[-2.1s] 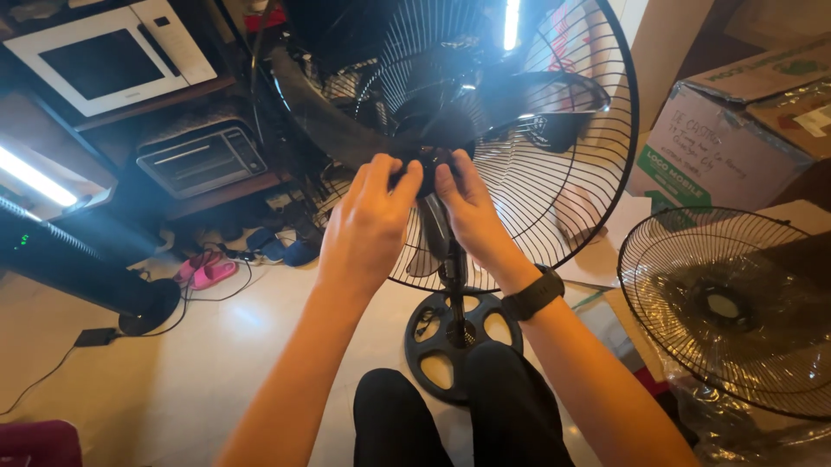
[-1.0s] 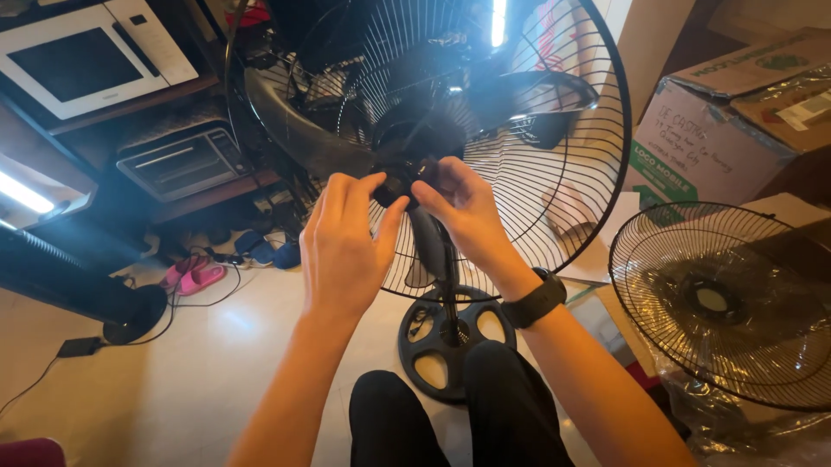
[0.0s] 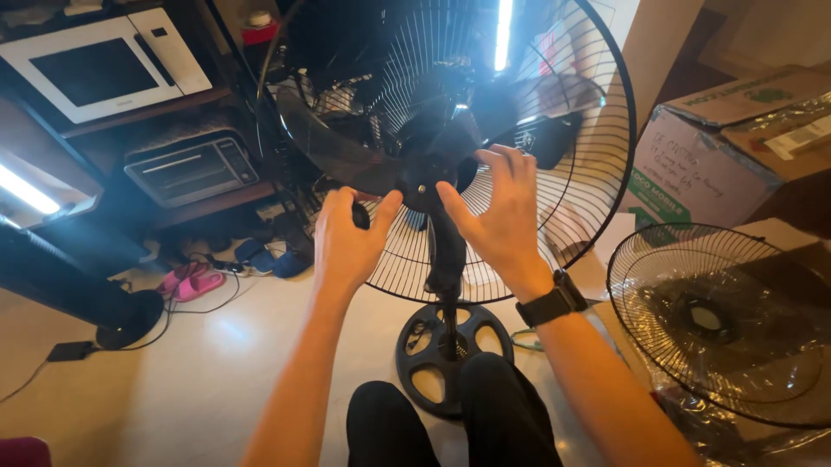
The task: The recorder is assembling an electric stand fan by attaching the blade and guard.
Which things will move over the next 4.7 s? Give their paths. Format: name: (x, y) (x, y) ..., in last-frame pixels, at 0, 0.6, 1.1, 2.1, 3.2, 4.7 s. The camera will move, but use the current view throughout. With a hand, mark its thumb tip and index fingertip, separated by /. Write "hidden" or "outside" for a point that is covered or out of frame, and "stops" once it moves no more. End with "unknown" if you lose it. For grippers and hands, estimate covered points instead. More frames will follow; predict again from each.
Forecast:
black fan blade: (428, 171) (419, 196) (425, 198) (435, 205) (388, 201) (415, 195)
black blade locking cap: (361, 214) (375, 231) hidden hidden (432, 207) (447, 231)
black stand fan with rear guard: (439, 145) (445, 165) (464, 168) (473, 174) (437, 158) (437, 158)
left hand: (397, 200)/(373, 201) (396, 212)/(366, 186) (438, 243)/(361, 188) (447, 245)/(382, 201) (374, 235)/(373, 203) (406, 193)/(404, 237)
right hand: (445, 187)/(479, 155) (625, 132)/(591, 129) (500, 134)/(485, 129) (499, 136)/(488, 122) (417, 215)/(407, 179) (422, 229)/(434, 175)

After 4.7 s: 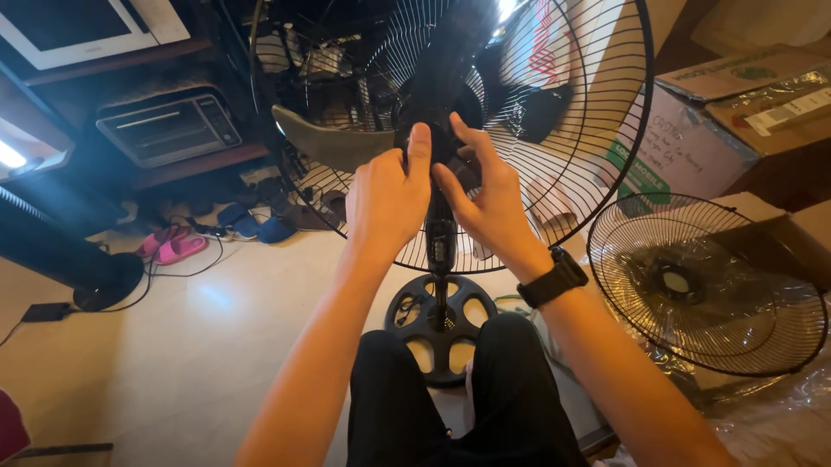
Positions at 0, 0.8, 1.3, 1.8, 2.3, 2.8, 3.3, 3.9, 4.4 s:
black fan blade: (431, 136) (432, 133) (437, 127) (440, 124) (436, 129) (425, 120) (433, 127) (430, 129) (432, 114)
black blade locking cap: (462, 174) (460, 177) (461, 179) (460, 179) (455, 182) (440, 179) hidden hidden hidden
left hand: (425, 132)/(418, 181) (425, 148)/(397, 175) (423, 180)/(431, 140) (438, 167)/(421, 134) (429, 168)/(408, 144) (420, 129)/(400, 167) (429, 162)/(400, 146) (424, 136)/(398, 149) (432, 150)/(394, 140)
right hand: (437, 172)/(452, 115) (445, 179)/(458, 123) (442, 176)/(461, 122) (444, 174)/(462, 121) (441, 182)/(465, 125) (427, 194)/(460, 121) (489, 95)/(496, 104) (431, 223)/(450, 205) (493, 75)/(517, 85)

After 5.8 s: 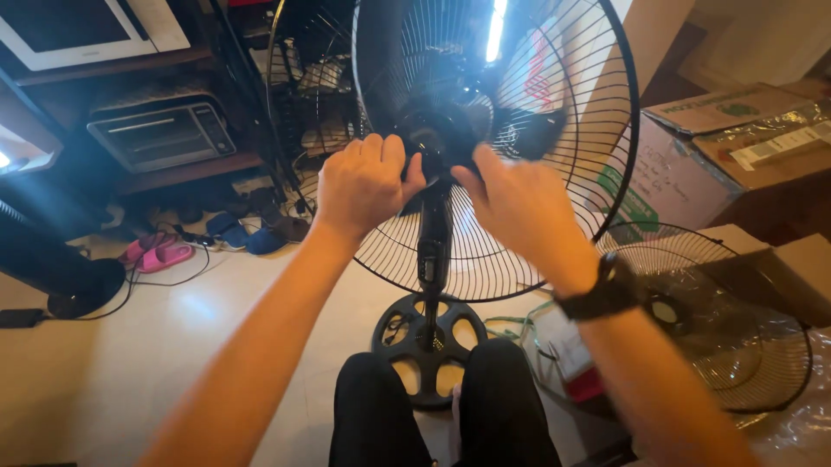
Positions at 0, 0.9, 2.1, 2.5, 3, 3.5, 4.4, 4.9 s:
black fan blade: (431, 140) (448, 129) (429, 143) (440, 142) (441, 143) (440, 136) (437, 136) (443, 132)
black stand fan with rear guard: (451, 119) (451, 119) (429, 123) (438, 121) (449, 124) (459, 122) (453, 125) (457, 119)
left hand: (420, 158)/(388, 165) (440, 153)/(402, 162) (450, 164)/(412, 158) (440, 154)/(403, 154) (420, 144)/(401, 161) (419, 137)/(400, 156) (418, 143)/(402, 160) (408, 136)/(399, 157)
right hand: (453, 174)/(480, 181) (492, 138)/(517, 144) (463, 110)/(481, 81) (502, 126)/(534, 137) (502, 147)/(529, 170) (465, 210)/(484, 222) (458, 70)/(494, 87) (498, 97)/(517, 122)

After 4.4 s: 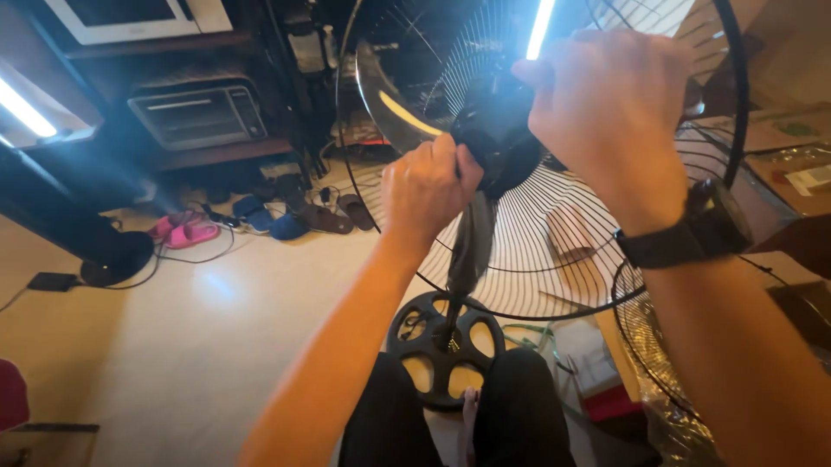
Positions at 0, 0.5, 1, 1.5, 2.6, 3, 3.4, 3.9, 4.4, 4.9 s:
black fan blade: (487, 143) (493, 139) (481, 147) (482, 151) (479, 141) (477, 145) (472, 147) (473, 148) (468, 143) (461, 145)
black stand fan with rear guard: (506, 132) (510, 126) (506, 123) (506, 123) (505, 122) (512, 121) (500, 118) (498, 123) (494, 120) (486, 122)
left hand: (464, 147)/(446, 163) (455, 139)/(444, 160) (479, 180)/(442, 157) (486, 174)/(456, 161) (467, 147)/(445, 159) (456, 140)/(439, 157) (465, 157)/(432, 172) (469, 169)/(441, 164) (462, 157)/(437, 164) (466, 162)/(433, 168)
right hand: (518, 77)/(554, 96) (557, 107)/(574, 135) (488, 168)/(512, 148) (483, 194)/(520, 169) (469, 175)/(512, 162) (472, 157)/(503, 165) (484, 166)/(516, 154) (493, 185)/(508, 143) (484, 176)/(503, 144) (466, 181)/(496, 143)

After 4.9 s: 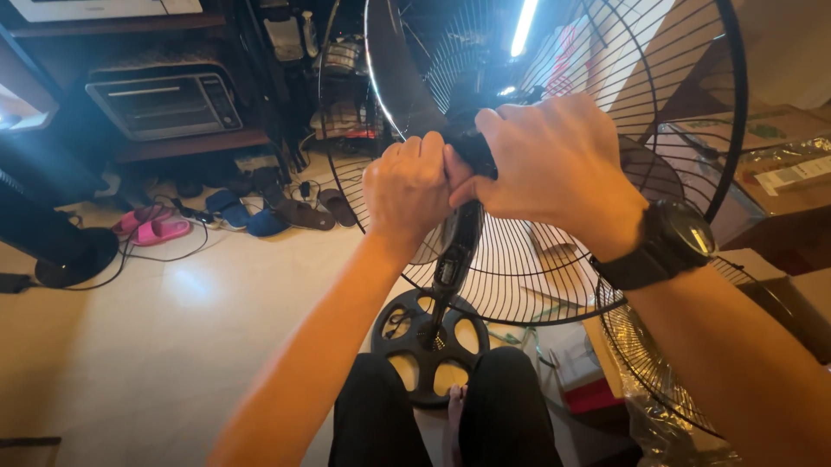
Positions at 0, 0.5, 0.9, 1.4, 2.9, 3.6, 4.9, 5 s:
black fan blade: (464, 143) (464, 142) (481, 146) (475, 150) (485, 146) (484, 142) hidden hidden
black stand fan with rear guard: (491, 119) (497, 112) (533, 122) (511, 120) (516, 122) (515, 118) (552, 185) (552, 185)
left hand: (467, 160)/(432, 167) (464, 161)/(445, 165) (469, 154)/(440, 167) (466, 165)/(437, 188) (478, 156)/(450, 170) (461, 147)/(451, 163) (743, 325)/(720, 320) (683, 321)/(667, 312)
right hand: (469, 180)/(502, 142) (464, 169)/(501, 147) (488, 188)/(514, 155) (477, 176)/(512, 174) (498, 175)/(518, 148) (486, 158)/(512, 158) (806, 393)/(812, 383) (767, 400)/(777, 392)

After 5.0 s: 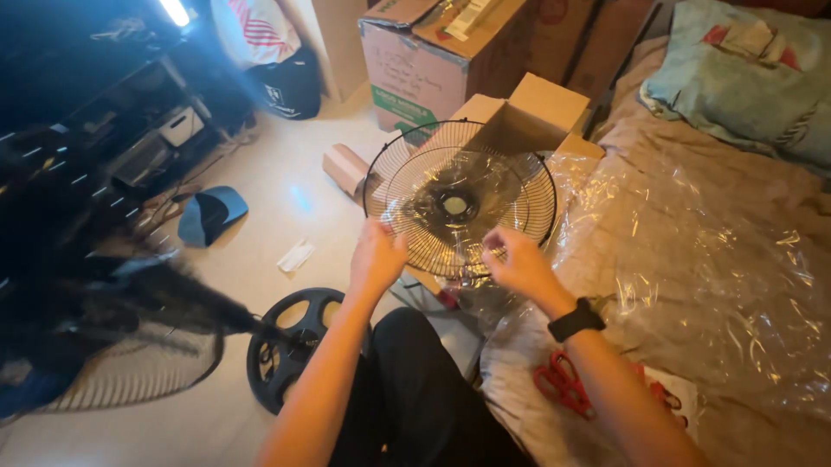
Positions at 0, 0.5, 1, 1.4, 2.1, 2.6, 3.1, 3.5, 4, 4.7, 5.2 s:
front wire guard with logo badge: (454, 205) (452, 205) (479, 125) (529, 128) (562, 112) (547, 137) (636, 259) (597, 246) (357, 220) (51, 260) (111, 245)
left hand: (402, 234)/(392, 232) (403, 237)/(403, 240) (388, 222)/(390, 203) (420, 250)/(421, 198) (537, 368)/(557, 289) (409, 236)/(416, 230) (406, 195)/(391, 174) (270, 187)/(253, 141) unknown
right hand: (483, 254)/(487, 241) (490, 275)/(479, 262) (526, 280)/(522, 280) (524, 225)/(542, 163) (718, 156)/(616, 104) (810, 215)/(654, 155) outside/(754, 267) outside/(753, 277) (611, 174)/(548, 225) (303, 222)/(285, 249) (316, 198)/(302, 238)

